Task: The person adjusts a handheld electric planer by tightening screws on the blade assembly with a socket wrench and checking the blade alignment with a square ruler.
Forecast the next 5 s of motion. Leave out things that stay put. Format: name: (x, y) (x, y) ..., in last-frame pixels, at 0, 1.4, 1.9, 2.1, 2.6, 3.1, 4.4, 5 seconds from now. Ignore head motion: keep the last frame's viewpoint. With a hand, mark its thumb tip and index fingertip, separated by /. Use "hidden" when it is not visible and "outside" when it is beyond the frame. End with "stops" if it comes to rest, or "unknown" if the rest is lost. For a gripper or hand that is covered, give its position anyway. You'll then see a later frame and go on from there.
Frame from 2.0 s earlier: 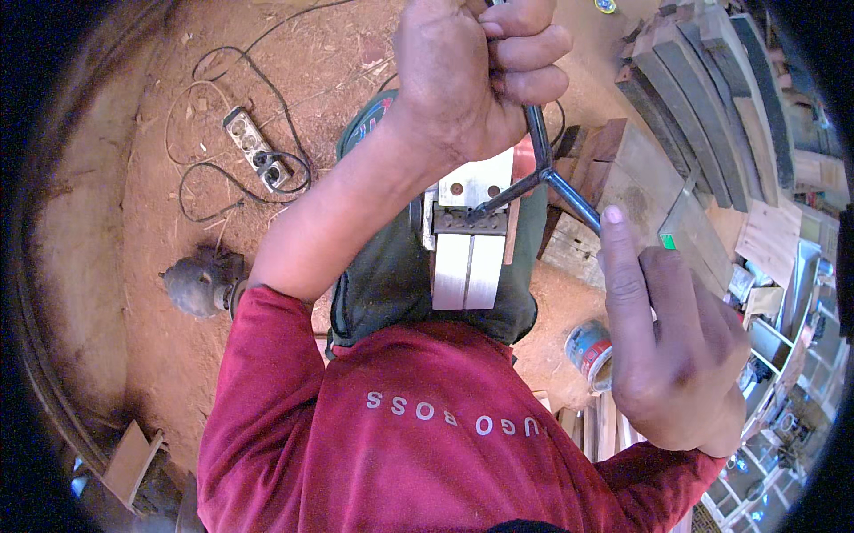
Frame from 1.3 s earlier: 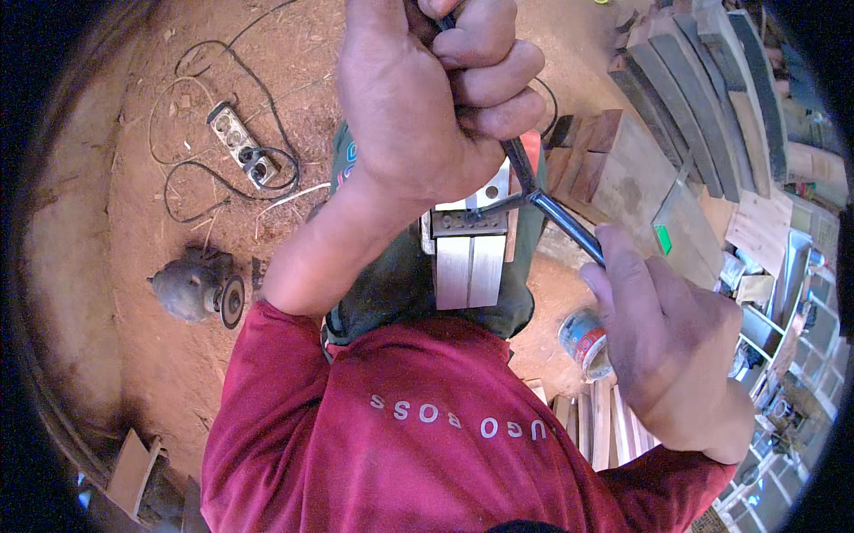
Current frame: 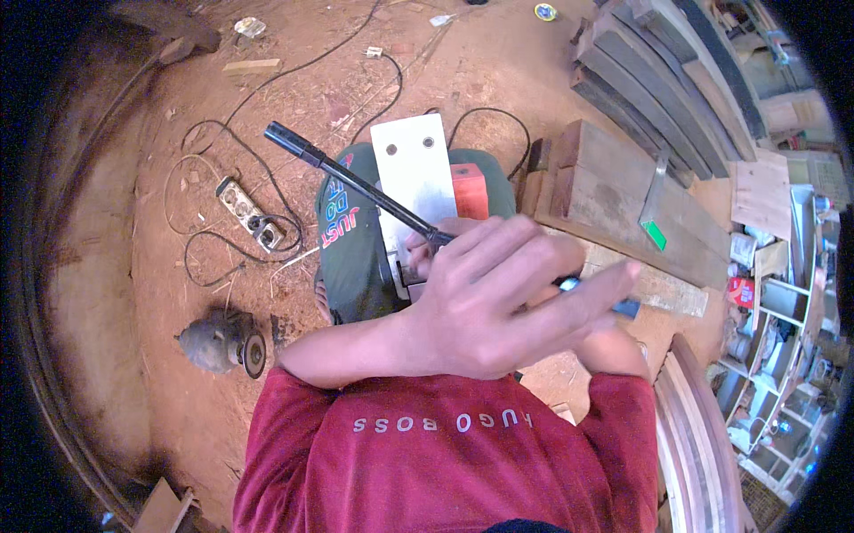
orange electric planer with metal sole: (422, 213) (438, 229) (441, 232) (447, 230) (447, 231) (438, 236) (439, 226) (445, 224)
black Y-shaped socket wrench: (451, 245) (601, 178) (601, 178) (601, 178) (601, 178) (601, 178) (631, 114) (485, 190)
left hand: (582, 320)/(622, 281) (437, 110)/(427, 103) (382, 282)/(387, 254) (393, 283)/(392, 247) (392, 281)/(389, 241) (385, 287)/(382, 249) (382, 275)/(379, 239) (389, 273)/(388, 234)
right hand: (453, 277)/(435, 266) (480, 265)/(473, 249) (484, 265)/(477, 247) (486, 264)/(481, 250) (486, 263)/(483, 254) (506, 238)/(505, 221) (637, 92)/(633, 99) (506, 154)/(504, 131)

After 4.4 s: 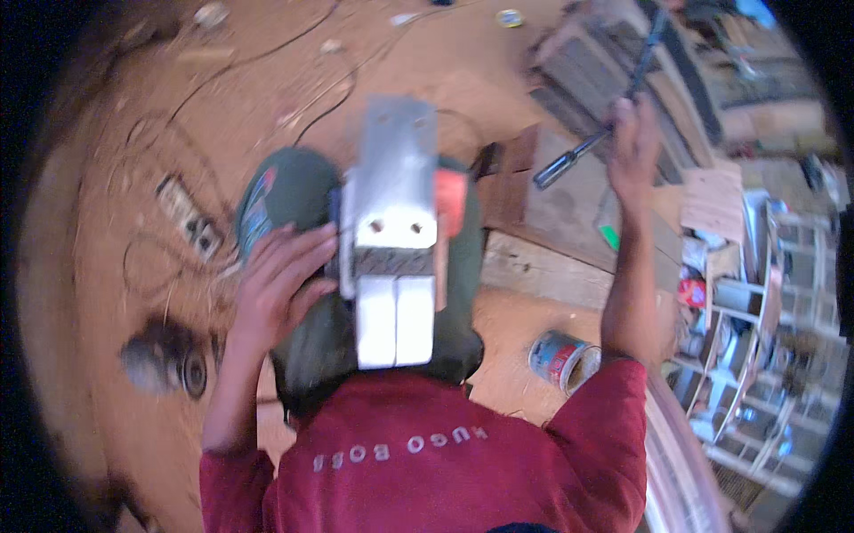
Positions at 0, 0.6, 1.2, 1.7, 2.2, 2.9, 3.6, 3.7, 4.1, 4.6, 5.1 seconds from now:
black Y-shaped socket wrench: (617, 123) (488, 177) (513, 185) (456, 176) (429, 175) (587, 196) (571, 200) stops
left hand: (331, 284)/(330, 242) (340, 281)/(340, 236) (339, 280)/(340, 235) (338, 282)/(338, 236) (344, 282)/(343, 236) (335, 289)/(341, 255) (322, 285)/(334, 258) (322, 285)/(334, 256) (323, 282)/(333, 251) (326, 276)/(333, 239) (318, 295)/(364, 263)
right hand: (621, 102)/(614, 110) (488, 149)/(490, 122) (487, 170)/(520, 168) (444, 144)/(477, 154) (408, 157)/(446, 166) (585, 184)/(592, 187) (454, 264)/(454, 248) (441, 277)/(439, 261) (442, 285)/(438, 265) stops

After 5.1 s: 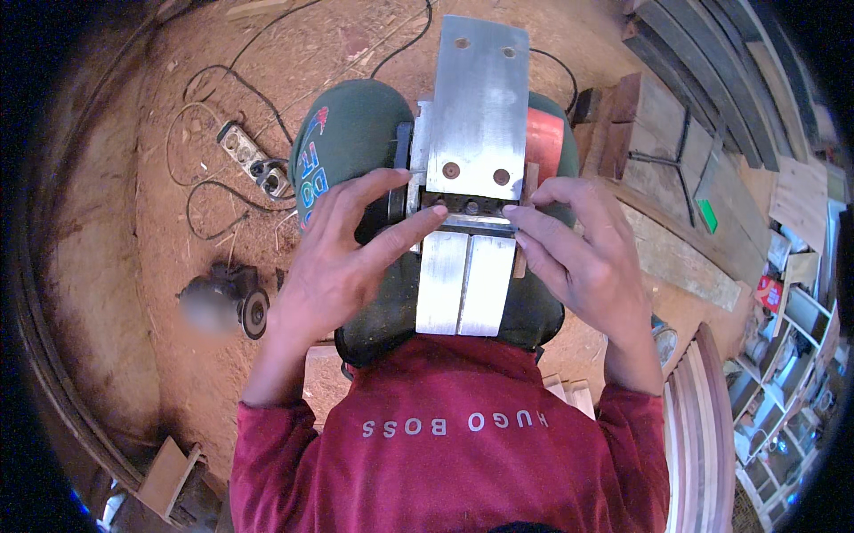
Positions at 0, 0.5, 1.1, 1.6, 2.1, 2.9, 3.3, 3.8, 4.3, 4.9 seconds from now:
left hand: (381, 246)/(435, 212) (370, 249)/(446, 218) (375, 249)/(444, 217) (384, 240)/(435, 212) (377, 243)/(439, 220) (377, 253)/(445, 227) (382, 252)/(442, 230) (374, 250)/(445, 230) (372, 265)/(436, 237) (385, 247)/(407, 224)
right hand: (528, 245)/(521, 213) (525, 247)/(499, 220) (525, 252)/(502, 227) (524, 252)/(499, 223) (523, 255)/(500, 227) (531, 237)/(514, 213) (525, 238)/(517, 219) (524, 235)/(518, 221) (474, 226)/(467, 215) (465, 220)/(463, 205)

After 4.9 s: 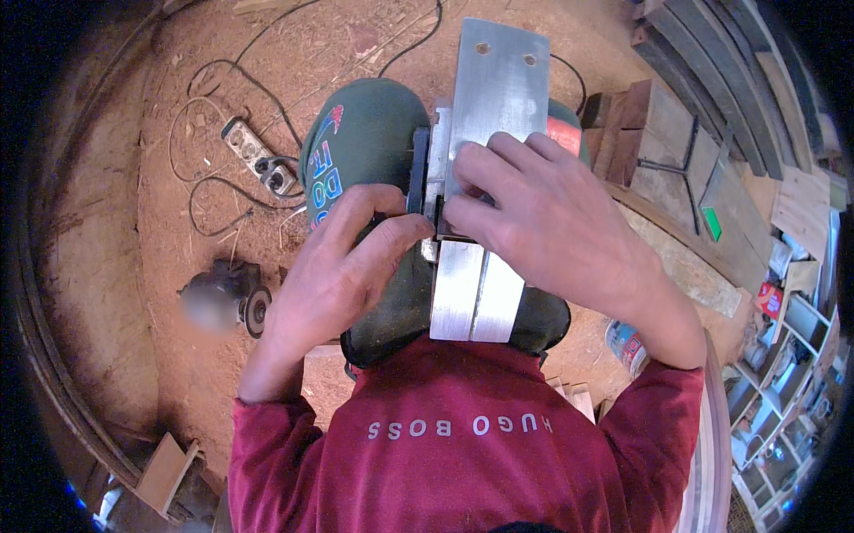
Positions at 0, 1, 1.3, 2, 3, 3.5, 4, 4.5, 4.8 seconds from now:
orange electric planer with metal sole: (491, 184) (501, 187) (501, 184) (489, 151) (490, 147) (509, 151) (508, 149) stops
steel square ruler with green handle: (711, 184) (711, 184) (711, 184) (711, 184) (711, 184) (719, 204) (722, 137) (585, 114) (576, 117)
left hand: (397, 252)/(421, 229) (408, 242)/(421, 215) (418, 248)/(427, 205) (438, 219)/(431, 179) (449, 236)/(432, 176) (463, 242)/(456, 182) stops
right hand: (480, 228)/(478, 212) (562, 123)/(566, 96) (566, 90)/(530, 103) (524, 25)/(488, 50) (708, 214)/(696, 224) (744, 255)/(737, 252) (796, 326)/(785, 284) (739, 323)/(744, 274) (732, 323)/(738, 268)

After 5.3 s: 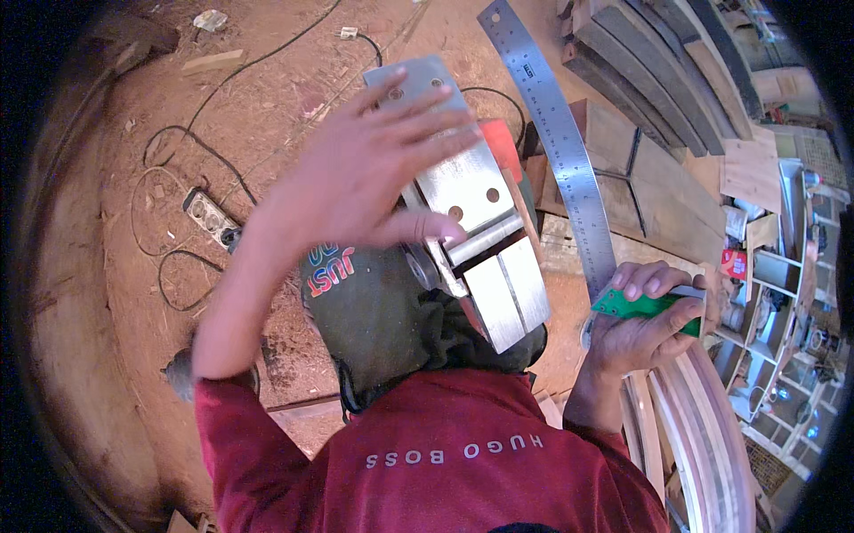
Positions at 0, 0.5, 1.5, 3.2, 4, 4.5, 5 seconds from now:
steel square ruler with green handle: (574, 171) (557, 196) (513, 192) (521, 204) stops
left hand: (452, 228)/(463, 124) (403, 238)/(386, 186) (421, 292)/(416, 259) (420, 294)/(414, 261) (408, 291)/(420, 269) (406, 289)/(425, 273) (408, 290)/(431, 272)
right hand: (701, 316)/(701, 272) (680, 351)/(691, 308) (651, 348)/(670, 306) (640, 350)/(652, 312) (640, 354)/(659, 310) (648, 352)/(656, 310) (655, 354)/(652, 319)

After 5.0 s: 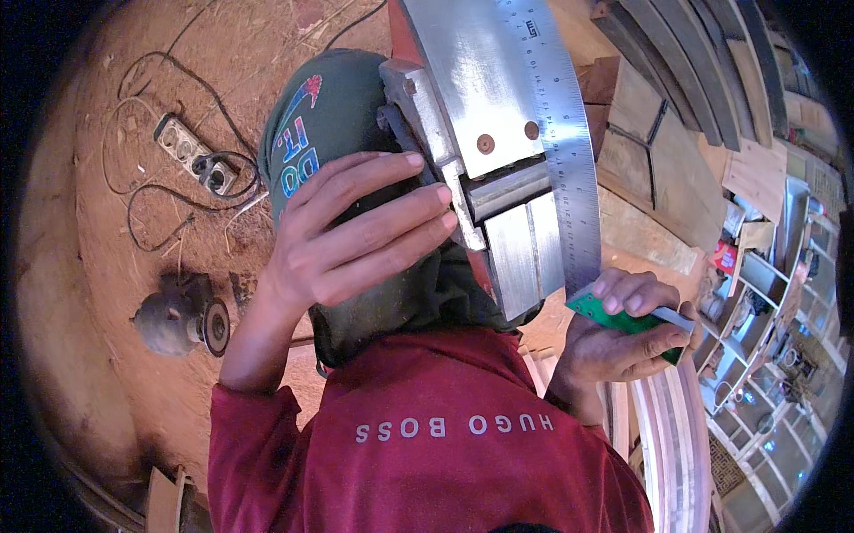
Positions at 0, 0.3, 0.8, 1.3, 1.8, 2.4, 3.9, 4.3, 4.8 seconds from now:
steel square ruler with green handle: (571, 153) (570, 152) (569, 152) (569, 152) (568, 152) (528, 157) (506, 158) stops
right hand: (685, 349)/(683, 308) (687, 353)/(665, 301) (678, 349)/(691, 295) (677, 353)/(686, 303) (684, 360)/(672, 314) (673, 400)/(685, 349) (635, 403)/(671, 350) (629, 414)/(665, 358) (632, 415)/(665, 358)

